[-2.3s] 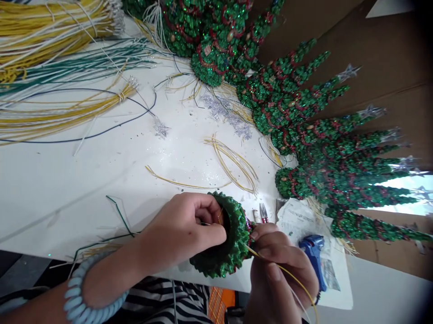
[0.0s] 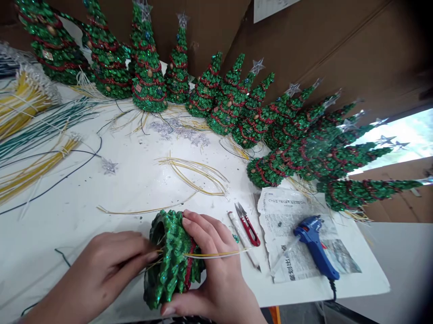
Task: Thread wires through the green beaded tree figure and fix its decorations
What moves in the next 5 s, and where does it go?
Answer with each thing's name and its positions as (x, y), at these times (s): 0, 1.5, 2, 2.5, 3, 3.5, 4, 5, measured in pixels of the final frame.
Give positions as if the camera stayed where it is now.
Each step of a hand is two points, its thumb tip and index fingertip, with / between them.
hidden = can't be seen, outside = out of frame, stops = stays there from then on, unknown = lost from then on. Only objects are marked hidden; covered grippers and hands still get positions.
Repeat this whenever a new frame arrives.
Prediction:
green beaded tree figure: (181, 257) (166, 273) (164, 261) (162, 263) (167, 262) (168, 262) (165, 267) (164, 267)
yellow and white wires: (189, 256) hidden (170, 264) (174, 268) (175, 267) (179, 266) (176, 269) (179, 274)
right hand: (155, 310)/(181, 221) outside/(163, 233) (183, 299)/(173, 268) (191, 270)/(175, 277) (193, 273)/(176, 271) (202, 280)/(182, 269) (185, 277)/(179, 278) (177, 275)/(163, 251)

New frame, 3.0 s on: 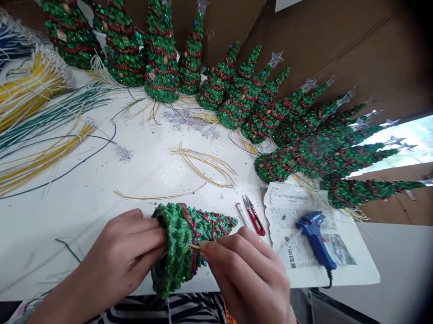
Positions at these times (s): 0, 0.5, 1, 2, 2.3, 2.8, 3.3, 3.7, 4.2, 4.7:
right hand: (215, 251)/(199, 248) (222, 258)/(204, 247) (209, 253)/(204, 253) (199, 252)/(186, 230) (199, 254)/(187, 229) (189, 276)/(192, 237) (187, 276)/(189, 228) (189, 273)/(188, 226) (191, 272)/(188, 228) (192, 273)/(188, 229)

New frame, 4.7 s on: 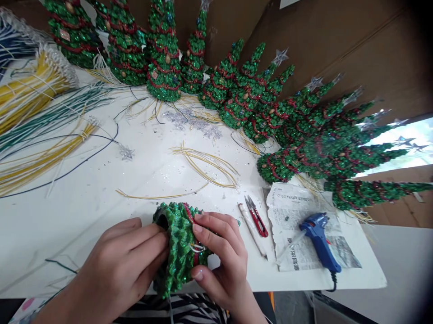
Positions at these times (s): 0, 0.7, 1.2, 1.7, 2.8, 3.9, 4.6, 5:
left hand: (161, 238)/(158, 262) (166, 230)/(169, 244) (170, 243)/(165, 263) unknown
right hand: (194, 275)/(190, 230) (198, 266)/(190, 231) (199, 266)/(191, 233) (199, 266)/(190, 232) (199, 265)/(190, 231) (200, 248)/(195, 249) (198, 245)/(205, 270) (199, 239)/(208, 265)

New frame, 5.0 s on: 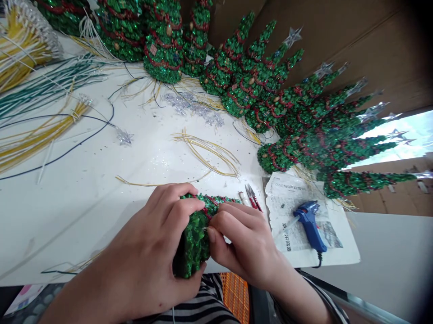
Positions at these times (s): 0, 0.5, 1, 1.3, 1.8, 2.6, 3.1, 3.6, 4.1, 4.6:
green beaded tree figure: (198, 227) (196, 227) (197, 226) (196, 226) (197, 227) (200, 226) (203, 224) (206, 225) (209, 220) (225, 208)
yellow and white wires: (206, 229) (204, 231) (205, 225) (207, 228) (209, 229) (212, 230) (216, 229) (220, 230) (223, 211) (236, 207)
left hand: (188, 245)/(203, 210) (187, 245)/(204, 212) (187, 246)/(205, 211) (188, 245)/(206, 209) (188, 246)/(205, 208) (201, 255)/(207, 207) (192, 247)/(208, 210) (200, 240)/(210, 221) (223, 240)/(222, 207) (233, 207)/(230, 197)
right hand: (209, 224)/(217, 248) (201, 237)/(212, 245) (209, 218)/(219, 250) (213, 217)/(223, 249) (217, 218)/(226, 248) (215, 227)/(221, 250) (229, 219)/(235, 252) (222, 238)/(220, 232) (223, 206)/(220, 215) (237, 207)/(235, 216)

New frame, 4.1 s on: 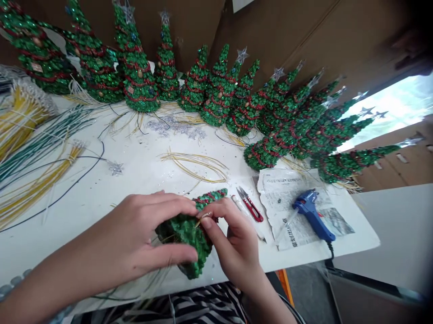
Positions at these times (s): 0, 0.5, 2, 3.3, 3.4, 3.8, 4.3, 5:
green beaded tree figure: (189, 229) (205, 215) (214, 213) (213, 215) (213, 216) (212, 216) (209, 212) (209, 213)
yellow and white wires: (203, 219) (214, 213) (216, 211) (219, 217) (220, 217) (222, 220) (220, 218) (226, 226)
red thread snips: (250, 204) (250, 204) (250, 204) (245, 200) (247, 201) (293, 189) (247, 243) (256, 238)
left hand: (199, 245)/(200, 215) (210, 213)/(208, 205) (211, 210)/(210, 218) (210, 212)/(215, 219) (209, 212)/(214, 220) (212, 212)/(219, 227) (206, 212)/(217, 221) (217, 219)/(223, 235)
right hand: (204, 214)/(200, 223) (218, 213)/(214, 221) (222, 202)/(222, 218) (244, 202)/(245, 200) (245, 202)/(245, 202) (292, 196)/(290, 192) (231, 217)/(222, 212) (246, 261)/(236, 212)

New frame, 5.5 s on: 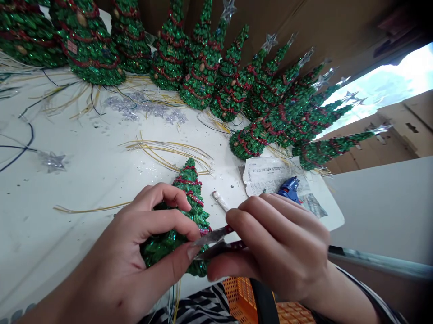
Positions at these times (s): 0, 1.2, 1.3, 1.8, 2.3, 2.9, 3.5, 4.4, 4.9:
green beaded tree figure: (181, 225) (186, 231) (186, 231) (186, 232) (186, 232) (187, 232) (187, 231) (195, 246) (190, 245)
yellow and white wires: (202, 246) (197, 245) (197, 245) (196, 246) (195, 245) (198, 246) (202, 241) (205, 237) (202, 235)
red thread snips: (223, 241) (215, 238) (214, 237) (214, 236) (214, 234) (215, 237) (236, 233) (260, 273) (263, 282)
left hand: (196, 235)/(199, 250) (190, 237)/(195, 246) (190, 236)/(192, 247) (192, 236)/(194, 246) (194, 237)/(194, 252) (195, 239)/(188, 251) (196, 232)/(195, 249) (197, 229)/(196, 255) (198, 230)/(192, 249)
right hand: (199, 270)/(231, 239) (192, 256)/(229, 240) (189, 255)/(226, 240) (183, 268)/(226, 239) (192, 262)/(226, 240) (187, 271)/(223, 244) (207, 258)/(214, 238) (207, 235)/(202, 241) (216, 234)/(203, 245)

